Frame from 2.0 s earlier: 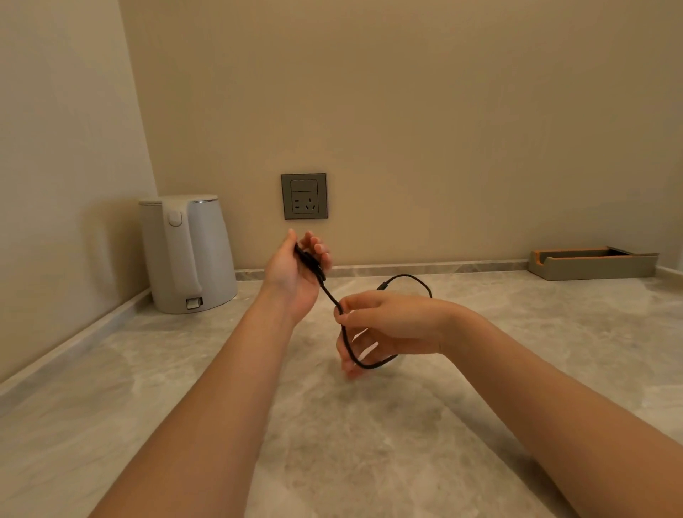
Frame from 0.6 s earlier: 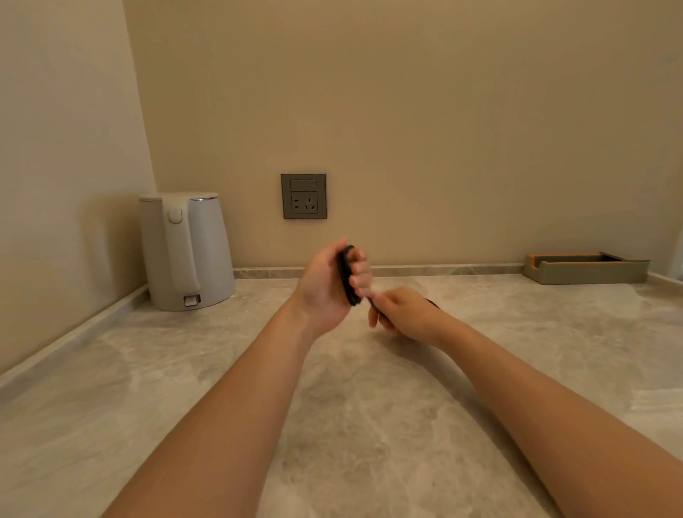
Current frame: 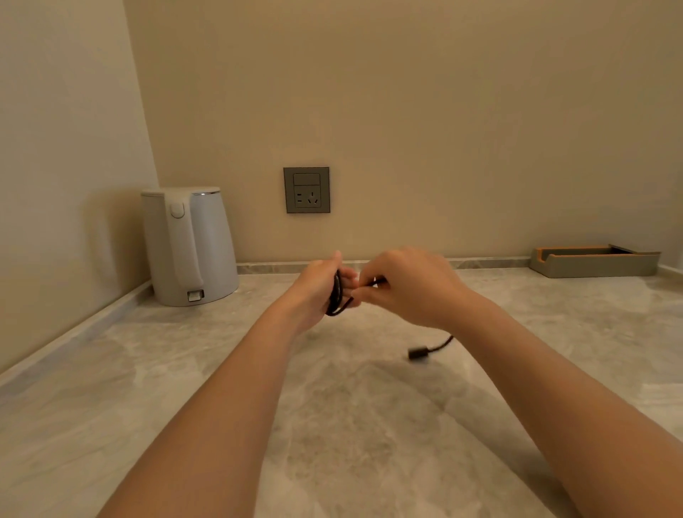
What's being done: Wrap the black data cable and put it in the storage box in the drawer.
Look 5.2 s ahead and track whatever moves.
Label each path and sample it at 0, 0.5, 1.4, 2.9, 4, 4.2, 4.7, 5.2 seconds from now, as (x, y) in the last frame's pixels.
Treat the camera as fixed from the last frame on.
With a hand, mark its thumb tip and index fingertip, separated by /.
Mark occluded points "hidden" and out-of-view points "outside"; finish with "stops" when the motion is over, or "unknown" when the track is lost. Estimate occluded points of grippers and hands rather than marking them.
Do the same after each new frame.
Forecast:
black data cable: (337, 295) (362, 306) (383, 283) (326, 270) (349, 255) (333, 255) (360, 261) (374, 273)
left hand: (339, 249)/(359, 275) (377, 246)/(379, 304) (371, 232)/(386, 266) (288, 235)/(302, 272) (334, 236)/(341, 258) (306, 239)/(319, 261) (336, 231)/(350, 262) (356, 240)/(371, 272)
right hand: (348, 284)/(361, 296) (365, 276)/(377, 290) (383, 243)/(387, 270) (329, 298)/(350, 318) (355, 281)/(347, 298) (340, 285)/(347, 309) (358, 258)/(376, 242) (376, 251)/(382, 272)

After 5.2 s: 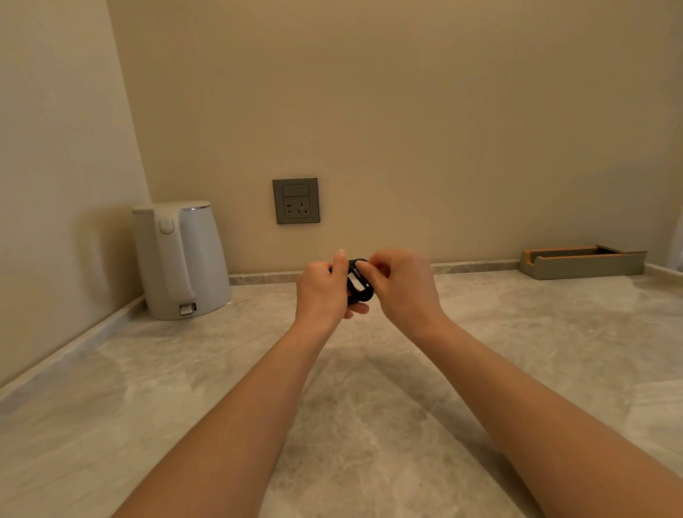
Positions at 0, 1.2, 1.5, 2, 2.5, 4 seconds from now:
black data cable: (359, 281) (349, 269) (352, 270) (345, 258) (358, 285) outside
left hand: (340, 249)/(355, 280) (320, 249)/(350, 262) (323, 251)/(356, 263) (314, 244)/(346, 253) (333, 270)/(349, 280) outside
right hand: (359, 259)/(366, 280) (353, 263)/(355, 261) (357, 260)/(356, 266) (359, 248)/(360, 235) (372, 269)/(363, 267) outside

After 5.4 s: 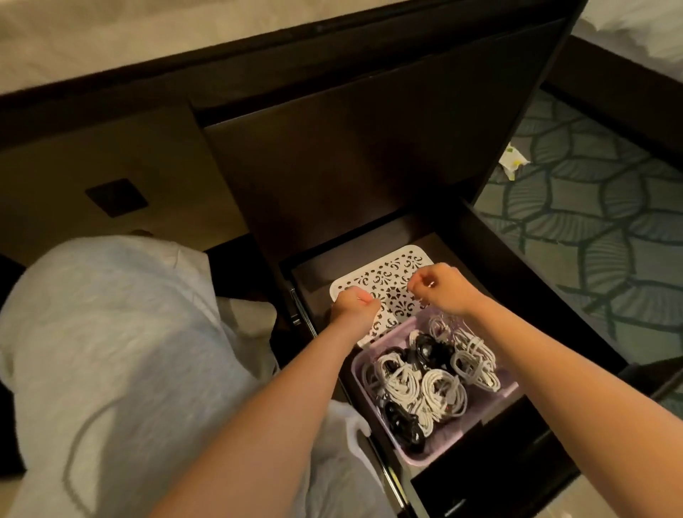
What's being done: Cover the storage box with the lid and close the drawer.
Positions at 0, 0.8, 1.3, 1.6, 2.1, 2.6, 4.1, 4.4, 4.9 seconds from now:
white perforated lid: (384, 288) (390, 295) (388, 280) (390, 275) (404, 265) (431, 276) (430, 372) (427, 349) (434, 345)
left hand: (376, 298)/(375, 299) (374, 312)/(359, 315) (378, 290)/(343, 306) (378, 299)/(338, 302) (352, 286)/(354, 282) (366, 240)/(365, 293) (373, 356)/(354, 336) (373, 328)/(358, 310) (416, 382)/(382, 302)
right hand: (411, 285)/(408, 292) (415, 286)/(447, 270) (417, 265)/(446, 257) (423, 263)/(448, 250) (463, 249)/(458, 233) (496, 198)/(525, 242) (437, 310)/(461, 303) (440, 293)/(464, 281) (450, 292)/(468, 273)

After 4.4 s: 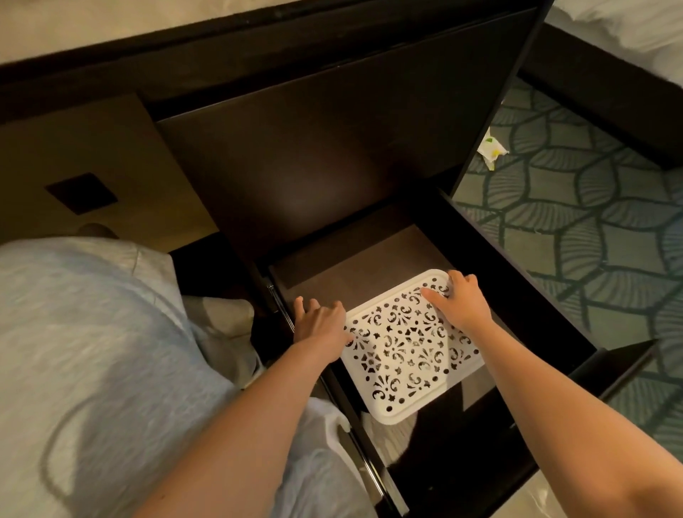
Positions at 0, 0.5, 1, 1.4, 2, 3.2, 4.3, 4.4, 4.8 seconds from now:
dark wooden drawer: (440, 358) (440, 358) (440, 358) (440, 358) (424, 354) (389, 313) (351, 260) (349, 255) (343, 249)
left hand: (354, 326)/(338, 308) (397, 379)/(362, 300) (391, 386)/(360, 304) (394, 380)/(362, 307) (449, 447)/(436, 413) (364, 395)/(364, 370) (285, 283)/(225, 242) (278, 275)/(221, 236) (270, 261)/(219, 226)
right hand: (421, 289)/(444, 276) (430, 288)/(447, 268) (422, 295)/(446, 271) (426, 310)/(450, 282) (469, 367)/(508, 337) (410, 286)/(444, 267) (354, 223)/(380, 236) (356, 215)/(376, 233) (356, 199)/(364, 219)

